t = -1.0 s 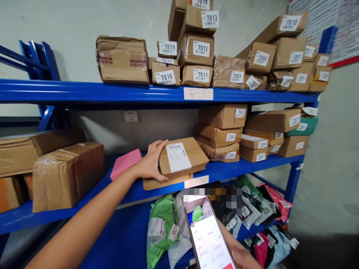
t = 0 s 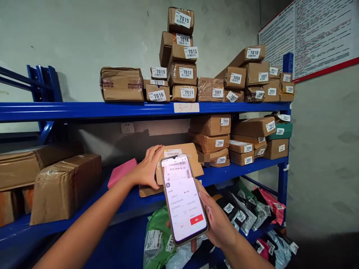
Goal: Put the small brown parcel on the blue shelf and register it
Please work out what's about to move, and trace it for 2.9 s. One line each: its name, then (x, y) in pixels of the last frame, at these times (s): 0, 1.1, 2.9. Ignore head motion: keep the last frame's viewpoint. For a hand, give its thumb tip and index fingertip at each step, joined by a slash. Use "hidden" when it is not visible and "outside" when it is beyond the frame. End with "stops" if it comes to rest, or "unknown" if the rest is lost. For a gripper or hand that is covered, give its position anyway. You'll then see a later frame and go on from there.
smartphone: (183, 198) (186, 205) (193, 209)
flat cardboard box with white label: hidden (181, 161) (177, 169)
right hand: (197, 190)/(184, 174) (197, 219)/(186, 183) (203, 250)/(194, 190)

